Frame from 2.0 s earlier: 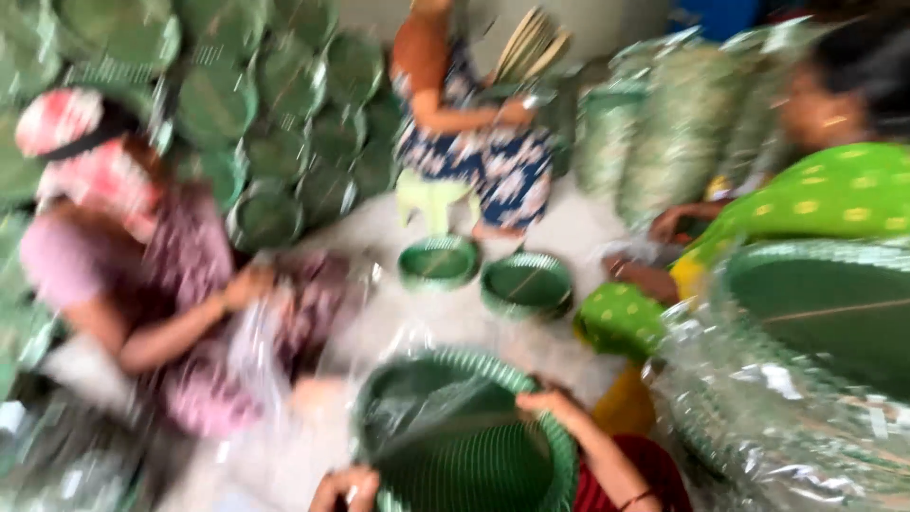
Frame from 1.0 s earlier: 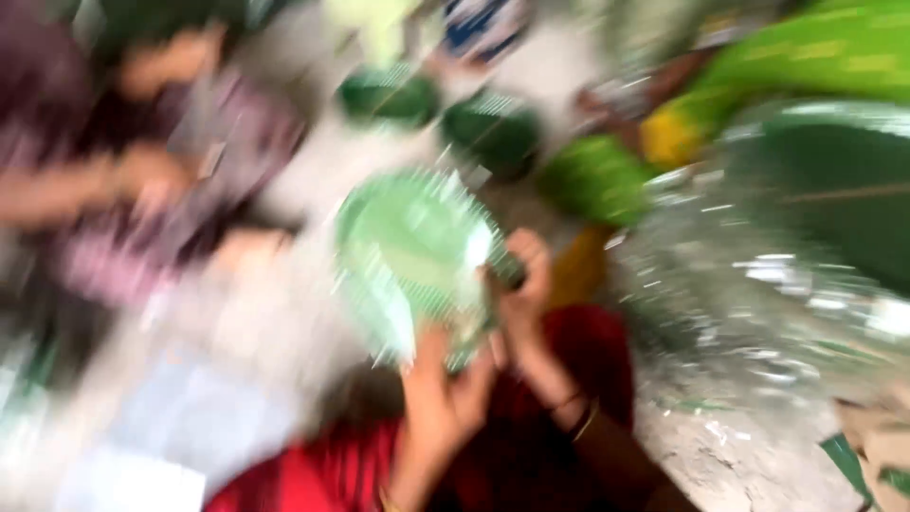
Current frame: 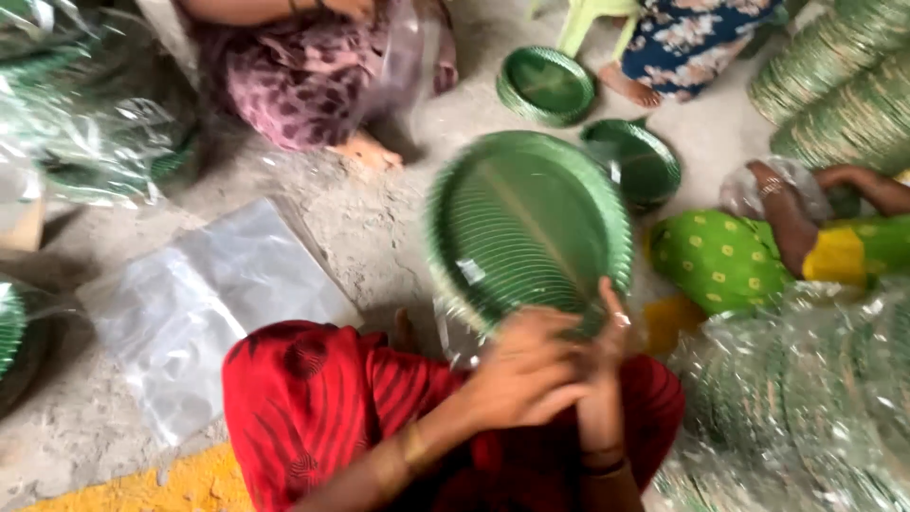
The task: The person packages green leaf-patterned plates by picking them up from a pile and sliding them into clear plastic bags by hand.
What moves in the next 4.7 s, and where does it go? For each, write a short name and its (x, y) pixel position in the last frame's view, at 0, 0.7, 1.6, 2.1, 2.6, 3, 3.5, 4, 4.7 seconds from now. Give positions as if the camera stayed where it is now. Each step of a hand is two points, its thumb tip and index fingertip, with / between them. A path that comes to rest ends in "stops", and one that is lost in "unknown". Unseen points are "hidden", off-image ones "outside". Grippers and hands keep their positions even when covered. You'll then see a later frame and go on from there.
stack of green leaf-patterned plates: (529, 235) (483, 214) outside stops
clear plastic bag: (523, 242) (468, 236) outside stops
clear plastic bag: (256, 277) (256, 277) (256, 277) (256, 277) (271, 263) (270, 262) (303, 267) (295, 310) (365, 266)
left hand: (580, 388)/(566, 360) (449, 420)/(447, 414) (255, 288)/(246, 278) (331, 285)/(312, 293) (310, 275)/(297, 281) (313, 270)/(306, 272) (364, 281)/(359, 283) (348, 305)/(352, 299) (374, 255)/(384, 250)
right hand: (608, 291)/(584, 309) (539, 273)/(528, 258) (517, 282)/(517, 278) (487, 318)/(487, 305) (482, 310)/(486, 294) (476, 298)/(475, 289) (382, 278)/(387, 284) (400, 294)/(399, 299) (549, 216)/(547, 234)

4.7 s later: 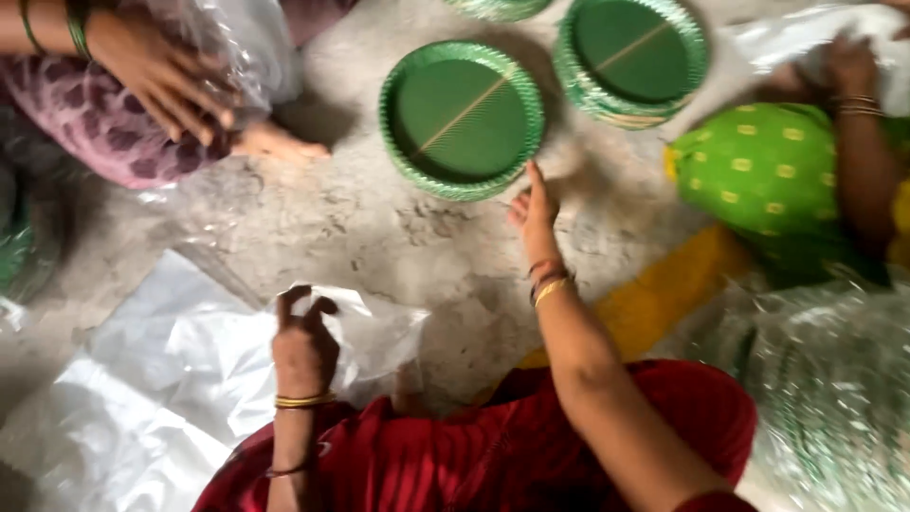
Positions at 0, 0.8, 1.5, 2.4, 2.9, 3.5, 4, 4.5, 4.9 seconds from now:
stack of green leaf-patterned plates: (462, 118) (637, 482) outside (498, 483) (518, 499) (506, 428) outside outside outside
clear plastic bag: (306, 356) (308, 351) (302, 398) (466, 263) (499, 346) (332, 376) outside outside outside
left hand: (315, 322)/(327, 311) (367, 369)/(326, 261) (397, 321)/(464, 239) (256, 330)/(269, 335) outside outside outside outside outside
right hand: (530, 167)/(532, 190) (600, 387)/(533, 266) (533, 464)/(480, 361) (595, 378)/(590, 335) (614, 375)/(598, 336) (595, 356)/(588, 309) outside/(417, 468) (172, 446)/(138, 418) (339, 422)/(331, 416)

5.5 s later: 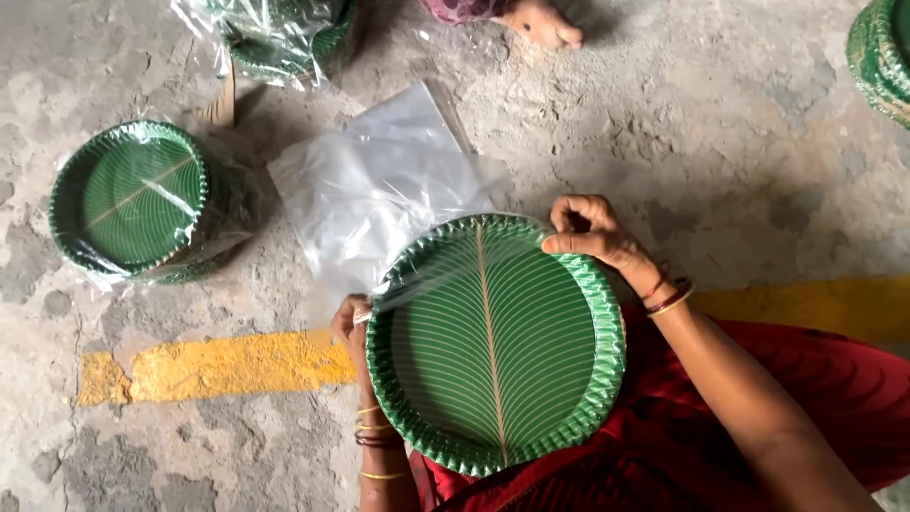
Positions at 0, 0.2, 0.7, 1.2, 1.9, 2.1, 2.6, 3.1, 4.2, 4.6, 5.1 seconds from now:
stack of green leaf-patterned plates: (495, 343) (494, 348) (526, 336) (554, 254) (706, 203) (725, 206) (745, 193) (801, 167) (707, 210) (729, 213) (759, 223)
clear plastic bag: (405, 228) (409, 243) (420, 262) (458, 237) (680, 189) (705, 180) (695, 166) (766, 150) (694, 189) (732, 201) (760, 221)
left hand: (364, 302)/(372, 312) (359, 345)/(363, 345) (404, 367)/(407, 365) (486, 360)/(486, 360) (581, 174)/(540, 158) (550, 115)/(561, 117) (559, 217)/(564, 216) (632, 268)/(631, 269) (736, 105)/(750, 89) (834, 358)/(884, 334) (555, 171)/(503, 146)
right hand: (549, 246)/(567, 235) (553, 255)/(576, 246) (618, 277)/(636, 274) (672, 245)/(650, 238) (798, 279)/(863, 260) (825, 290)/(891, 271) (850, 290)/(872, 271) (893, 295)/outside (770, 267)/(826, 239) outside (901, 267)/(879, 255)

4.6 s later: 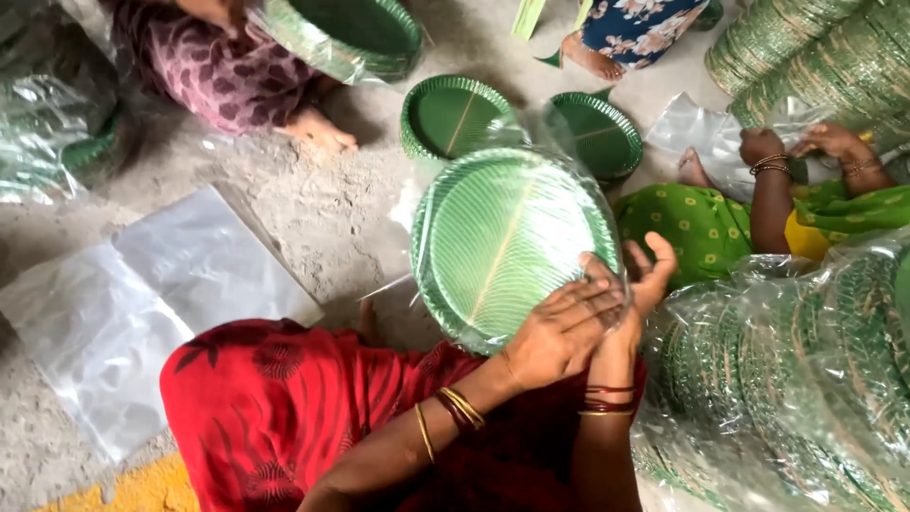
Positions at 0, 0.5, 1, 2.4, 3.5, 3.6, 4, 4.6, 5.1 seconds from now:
stack of green leaf-patterned plates: (515, 249) (538, 255) (622, 216) outside outside hidden hidden hidden hidden
clear plastic bag: (515, 242) (535, 256) (624, 208) outside outside hidden hidden hidden hidden
clear plastic bag: hidden (397, 242) (373, 272) (285, 276) (308, 351) (306, 361) (297, 347) (329, 380) (316, 362)
left hand: (596, 332)/(616, 307) (378, 228)/(325, 209) (297, 271)/(309, 277) (278, 283)/(285, 283) (128, 415)/(97, 418) (138, 418)/(81, 431) (402, 394)/(367, 372) (403, 433)/(398, 432) (375, 441)/(371, 436)
right hand: (617, 253)/(648, 239) (614, 270)/(602, 266) (655, 285)/(636, 281) (420, 205)/(422, 194) (403, 266)/(395, 269) (405, 266)/(400, 269) (393, 264)/(397, 272) (407, 281)/(403, 276) (448, 280)/(442, 272)

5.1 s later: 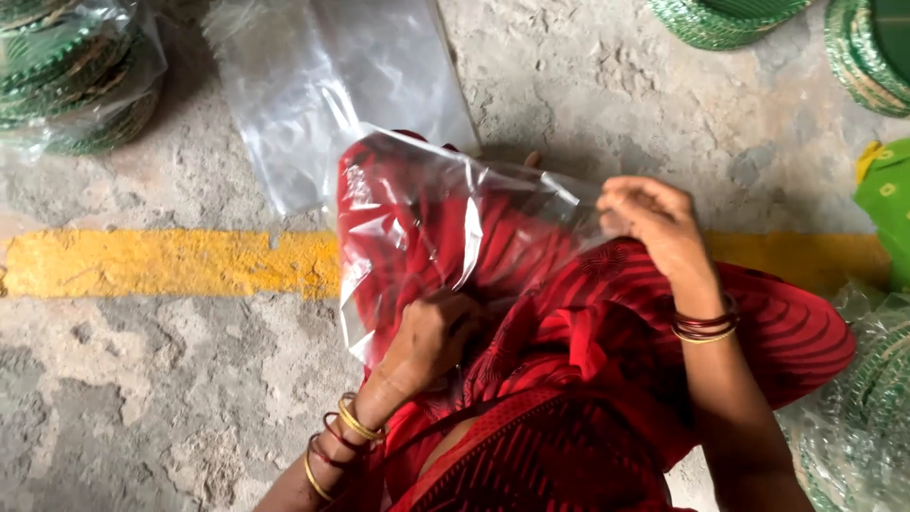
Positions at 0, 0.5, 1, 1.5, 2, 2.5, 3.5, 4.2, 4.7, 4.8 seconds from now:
clear plastic bag: (448, 235) (433, 253) (450, 237) (503, 232) (477, 250) (419, 215) (474, 223) (549, 192) (590, 233) (598, 232)
left hand: (479, 331)/(476, 326) (509, 345)/(510, 332) (509, 347)/(507, 335) (400, 258)/(378, 229) (357, 265)/(355, 259) (513, 294)/(492, 223) (443, 186)/(447, 180) (499, 136)/(499, 127) (610, 308)/(611, 293) (610, 294)/(601, 281)
right hand: (614, 199)/(608, 187) (470, 206)/(472, 192) (502, 185)/(494, 186) (587, 132)/(579, 132) (594, 132)/(584, 135) (602, 176)/(601, 149) (581, 219)/(580, 229) (638, 218)/(650, 211) (704, 196)/(697, 195) (705, 191)/(698, 190)

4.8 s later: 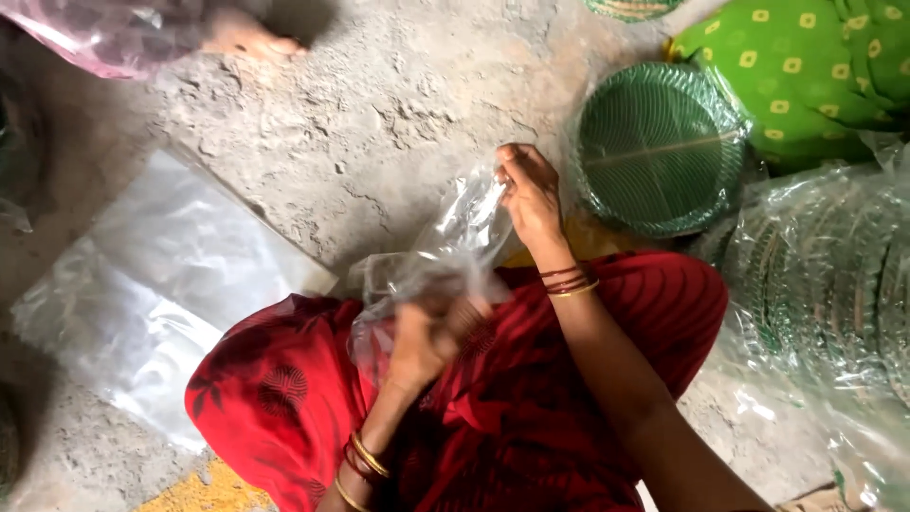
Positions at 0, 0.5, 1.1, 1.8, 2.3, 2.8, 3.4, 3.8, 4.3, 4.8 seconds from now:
clear plastic bag: (441, 256) (439, 239) (372, 220) (436, 265) (372, 198) (415, 280) (468, 293) (542, 246) (493, 257) (447, 273)
stack of green leaf-patterned plates: (633, 7) (633, 7) (633, 7) outside (578, 13) (683, 464) (652, 450) stops
left hand: (479, 310)/(468, 300) (417, 210)/(405, 193) (298, 173)/(275, 179) (329, 258)/(329, 268) (320, 237)/(259, 167) (428, 231)/(437, 138) (553, 275)/(496, 182) (553, 242)/(516, 223) (423, 143)/(410, 148) (372, 234)/(376, 227)
right hand: (506, 155)/(504, 155) (477, 167)/(472, 166) (472, 145)/(474, 146) (626, 40)/(624, 50) outside (656, 318)/(609, 266) (576, 206)/(566, 170) (627, 205)/(610, 199) (637, 196)/(633, 177) (515, 158)/(507, 151)

